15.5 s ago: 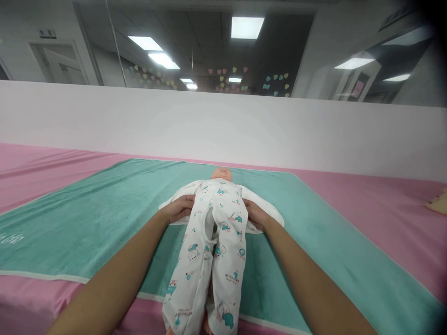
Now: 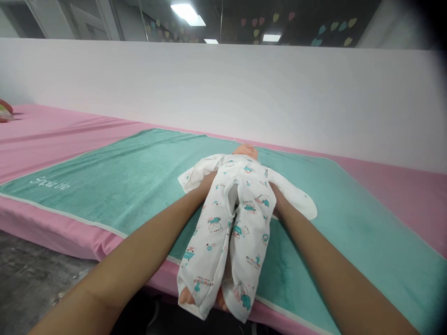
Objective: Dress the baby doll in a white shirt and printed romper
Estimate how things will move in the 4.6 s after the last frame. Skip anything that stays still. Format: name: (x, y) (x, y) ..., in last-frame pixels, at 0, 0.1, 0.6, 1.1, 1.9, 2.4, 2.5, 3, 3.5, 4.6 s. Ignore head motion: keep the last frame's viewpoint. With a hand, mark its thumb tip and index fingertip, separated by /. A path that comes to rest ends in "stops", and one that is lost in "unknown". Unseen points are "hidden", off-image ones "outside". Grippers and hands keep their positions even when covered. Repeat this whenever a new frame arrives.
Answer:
white baby shirt: (242, 162) (242, 162) (242, 162) (242, 162) (242, 160) (241, 162) (240, 162) (242, 163) (243, 164) (248, 169)
right hand: (256, 188)/(251, 186) (255, 189)/(251, 187) (256, 186)/(251, 185) (256, 186)/(252, 186) (259, 189)/(260, 185) (272, 180)/(275, 179) (275, 178)/(275, 182) (275, 179)/(279, 183) (268, 181)/(274, 180) (289, 174)/(288, 185)

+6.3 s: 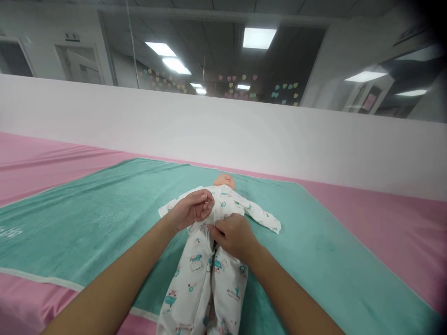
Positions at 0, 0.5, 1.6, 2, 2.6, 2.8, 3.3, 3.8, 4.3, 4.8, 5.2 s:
left hand: (208, 195)/(209, 200) (206, 188)/(207, 188) (219, 187)/(219, 190) (225, 186)/(225, 191) (227, 188)/(228, 189) (227, 188)/(228, 185) (226, 186)/(229, 185) (228, 185)/(229, 188) (227, 187)/(231, 187) (223, 188)/(228, 187) (225, 189)/(226, 184)
right hand: (211, 228)/(222, 239) (222, 214)/(223, 218) (225, 186)/(226, 193) (232, 186)/(231, 193) (233, 188)/(231, 193) (233, 189)/(230, 193) (230, 188)/(228, 193) (228, 190)/(229, 189) stops

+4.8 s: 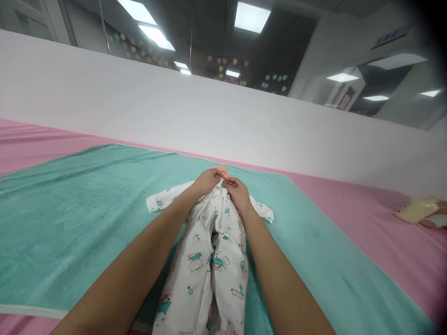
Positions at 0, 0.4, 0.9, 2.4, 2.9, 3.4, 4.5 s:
left hand: (219, 180)/(224, 179) (222, 180)/(223, 176) (218, 179)/(219, 177) (218, 191)/(216, 193) (219, 195)/(219, 196) (219, 195)/(217, 196) (216, 199)/(216, 193)
right hand: (223, 184)/(224, 180) (225, 181)/(224, 181) (225, 182)/(226, 184) (222, 196)/(221, 198) (218, 201)/(217, 198) (218, 202)/(216, 200) (222, 205)/(215, 199)

